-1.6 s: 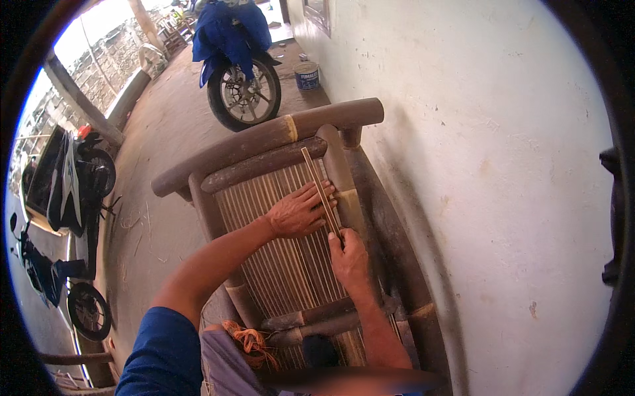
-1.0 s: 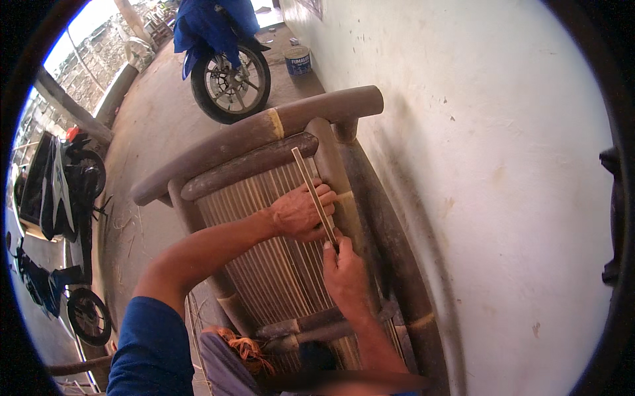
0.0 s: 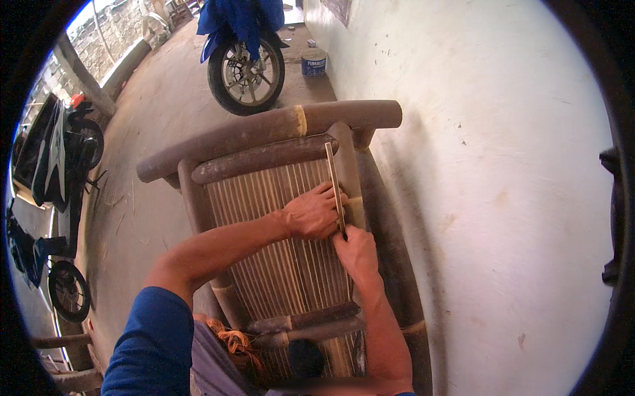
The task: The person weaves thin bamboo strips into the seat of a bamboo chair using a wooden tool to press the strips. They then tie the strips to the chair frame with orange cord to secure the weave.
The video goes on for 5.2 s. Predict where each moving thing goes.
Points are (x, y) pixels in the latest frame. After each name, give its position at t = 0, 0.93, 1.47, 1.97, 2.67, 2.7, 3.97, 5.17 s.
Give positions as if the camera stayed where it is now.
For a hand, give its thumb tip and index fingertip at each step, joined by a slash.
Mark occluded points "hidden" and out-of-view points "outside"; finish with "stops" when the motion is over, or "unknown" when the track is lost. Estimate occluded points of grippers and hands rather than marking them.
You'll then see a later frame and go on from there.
bunch of thin bamboo strips: (338, 200) (352, 211) (386, 239) (286, 220) (379, 355) (381, 354) (380, 343) hidden
left hand: (333, 226)/(336, 215) (337, 209)/(340, 181) (384, 226)/(378, 235) (294, 222)/(303, 227) (308, 307)/(302, 304) (308, 305)/(302, 301) (285, 293)/(281, 286) (322, 216)/(325, 184)
right hand: (336, 234)/(344, 238) (341, 235)/(348, 249) (369, 257)/(368, 252) (306, 256)/(312, 260) (375, 377)/(376, 382) (375, 377)/(376, 383) (382, 369)/(389, 365) (326, 229)/(336, 238)

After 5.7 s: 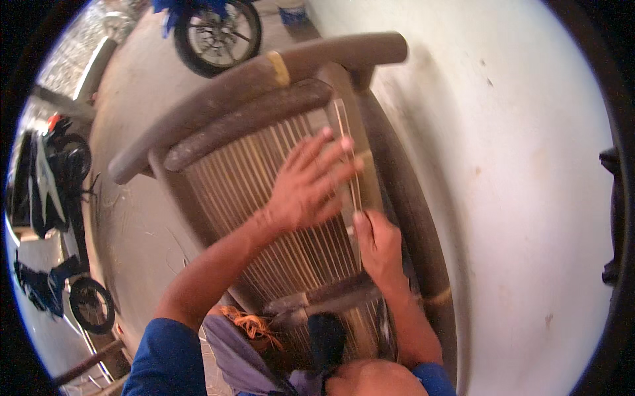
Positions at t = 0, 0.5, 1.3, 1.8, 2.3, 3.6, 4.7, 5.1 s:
single flat bamboo strip: (354, 183) (350, 207) (358, 332) stops
wooden-handled knife: (383, 329) (383, 329) (383, 329) (380, 350) (354, 344) (327, 235) (295, 242) (287, 223)
left hand: (341, 196)/(360, 165) (312, 190)/(321, 163) (301, 231)/(307, 207) (308, 238)/(311, 210) (314, 244)/(313, 210) (265, 228)/(252, 200) (230, 221)/(213, 198) (230, 221)/(213, 199)
right hand: (353, 215)/(356, 221) (351, 245)/(355, 241) (377, 348)/(392, 340) (369, 358)/(384, 349) (352, 344)/(358, 337) (336, 263)/(351, 260) (302, 272)/(307, 270) (297, 254)/(301, 252)

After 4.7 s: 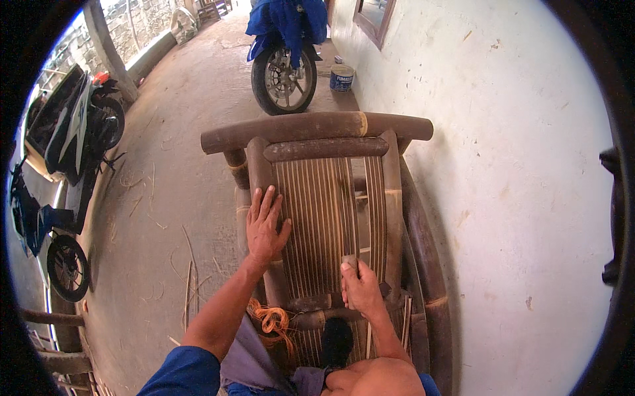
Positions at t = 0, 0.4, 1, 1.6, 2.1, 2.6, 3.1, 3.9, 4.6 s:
wooden-handled knife: (348, 236) (343, 223) (350, 229) (352, 224) (352, 211) (347, 199) (354, 200) (368, 312) (354, 320)
right hand: (344, 264)/(342, 269) (341, 251)/(338, 256) (346, 255)/(346, 266) (345, 250)/(356, 249) (350, 230)/(347, 241) (352, 215)/(349, 224) (356, 214)/(351, 225) (378, 334)/(370, 339) (365, 343)/(359, 338)

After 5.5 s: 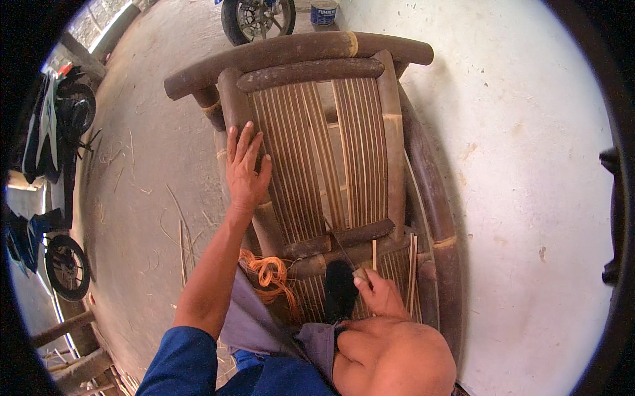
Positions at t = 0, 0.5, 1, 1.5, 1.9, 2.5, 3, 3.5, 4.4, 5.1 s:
wooden-handled knife: (348, 258) (363, 237) (325, 154) (333, 141) (337, 196) (353, 270) (350, 250) (362, 248) (335, 237) (339, 236)
left hand: (263, 157)/(260, 134) (263, 157)/(260, 135) (263, 158)/(261, 137) (262, 158)/(261, 138) (262, 158)/(261, 137) (262, 157)/(261, 135) (261, 157)/(259, 136) (265, 157)/(262, 135) (276, 162)/(262, 134) (275, 165)/(263, 137)
right hand: (357, 283)/(364, 271) (376, 273)/(373, 266) (331, 181)/(328, 186) (329, 171)/(325, 173) (352, 233)/(345, 222) (368, 299)/(364, 287) (359, 277)/(368, 257) (372, 279)/(367, 273) (345, 270)/(351, 249) (354, 273)/(358, 255)

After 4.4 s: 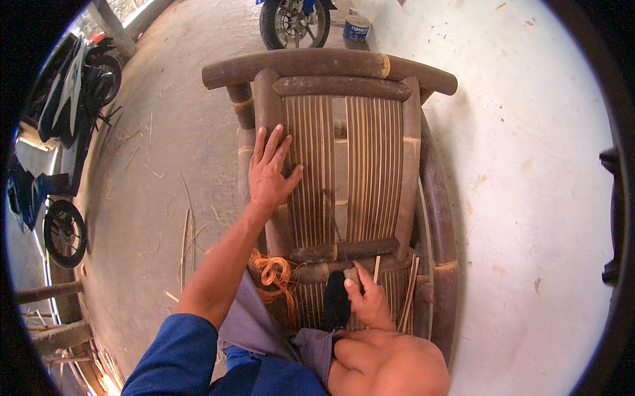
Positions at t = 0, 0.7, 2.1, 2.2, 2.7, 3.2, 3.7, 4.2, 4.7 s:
left hand: (296, 167)/(288, 137) (295, 170)/(288, 141) (333, 221)/(339, 199) (332, 214)/(338, 192) (331, 221)/(342, 184) (330, 215)/(328, 173) (333, 210)/(327, 171) (331, 171)/(324, 177) (334, 169)/(326, 176)
right hand: (348, 280)/(356, 261) (355, 284)/(361, 268) (333, 221)/(332, 230) (333, 224)/(339, 230) (337, 231)/(355, 206) (332, 238)/(356, 209) (325, 239)/(355, 212) (326, 238)/(357, 211) (328, 234)/(357, 208)

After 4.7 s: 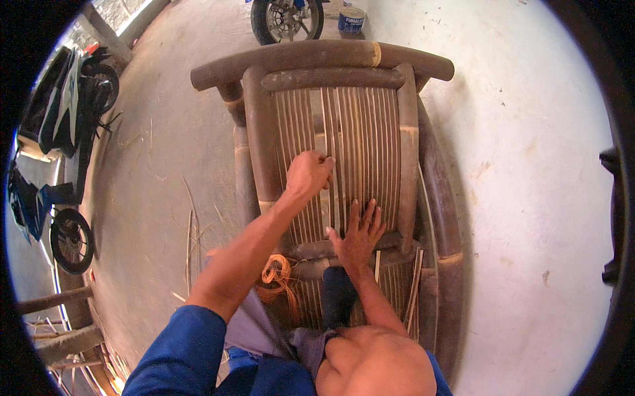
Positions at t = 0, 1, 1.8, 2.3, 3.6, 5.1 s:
wooden-handled knife: hidden hidden (365, 293) (373, 268) (323, 175) (288, 166)
left hand: (331, 163)/(324, 170) (336, 214)/(321, 186) (308, 170)/(307, 155) (285, 194)/(262, 167) stops
right hand: (328, 229)/(357, 201) (334, 231)/(358, 206) (367, 317)/(387, 303) (363, 303)/(378, 288) (326, 208)/(319, 199) (278, 194)/(283, 198)

